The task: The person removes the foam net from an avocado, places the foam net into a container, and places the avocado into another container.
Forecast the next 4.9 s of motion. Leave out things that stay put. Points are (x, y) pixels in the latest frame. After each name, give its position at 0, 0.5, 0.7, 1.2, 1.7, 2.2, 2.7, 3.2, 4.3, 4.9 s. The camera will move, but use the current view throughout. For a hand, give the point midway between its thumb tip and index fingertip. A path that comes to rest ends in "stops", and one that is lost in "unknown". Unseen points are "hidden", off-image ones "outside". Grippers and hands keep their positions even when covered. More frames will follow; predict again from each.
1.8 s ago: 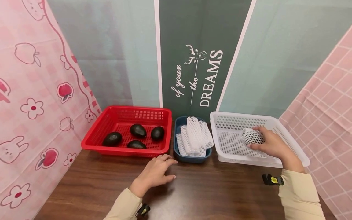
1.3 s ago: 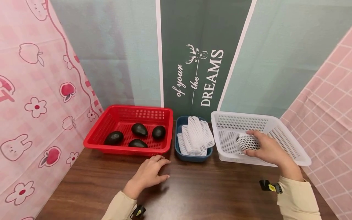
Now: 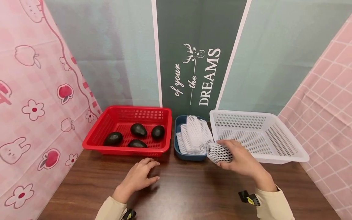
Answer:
dark green avocado: (220, 153) (208, 158) (204, 160) (196, 168) stops
white foam net sleeve: (219, 153) (208, 158) (203, 160) (195, 168) (193, 170) (192, 170) (194, 169) (195, 169) stops
left hand: (161, 173) (157, 174) (157, 175) (158, 176) (158, 178) (159, 176) (165, 175) (179, 173) (186, 170) (190, 172)
right hand: (222, 154) (211, 159) (206, 162) (198, 169) (195, 172) (197, 170) (202, 171) (206, 171) (210, 170) (211, 170)

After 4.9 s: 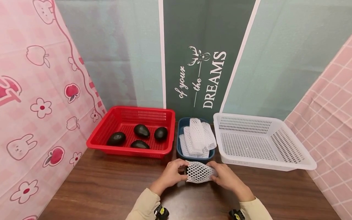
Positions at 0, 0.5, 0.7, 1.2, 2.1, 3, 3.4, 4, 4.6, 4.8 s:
dark green avocado: (196, 172) (196, 172) (195, 172) (193, 171) (189, 173) (188, 173) (187, 174) (181, 172) (174, 172) (171, 171)
white foam net sleeve: (200, 172) (201, 172) (201, 172) (202, 172) (203, 174) (199, 174) (199, 175) (205, 175) (209, 177) (209, 175)
left hand: (192, 174) (194, 173) (194, 174) (193, 174) (188, 176) (193, 175) (192, 176) (184, 174) (177, 174) (176, 174)
right hand: (213, 173) (214, 174) (214, 174) (216, 173) (218, 177) (206, 174) (206, 175) (213, 174) (219, 176) (220, 175)

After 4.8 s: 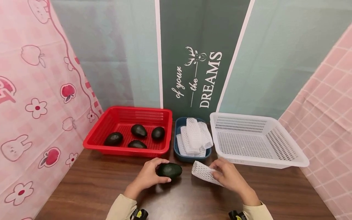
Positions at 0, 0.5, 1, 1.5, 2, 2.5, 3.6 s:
dark green avocado: (169, 170) (160, 170) (155, 169) (150, 168) (149, 167) (147, 162) (147, 141)
white foam net sleeve: (206, 173) (202, 160) (187, 143) (181, 136) (177, 134) stops
left hand: (173, 173) (163, 173) (158, 171) (152, 170) (151, 169) (150, 164) (149, 142)
right hand: (216, 173) (208, 156) (196, 140) (190, 133) (192, 132) (187, 135) (174, 139)

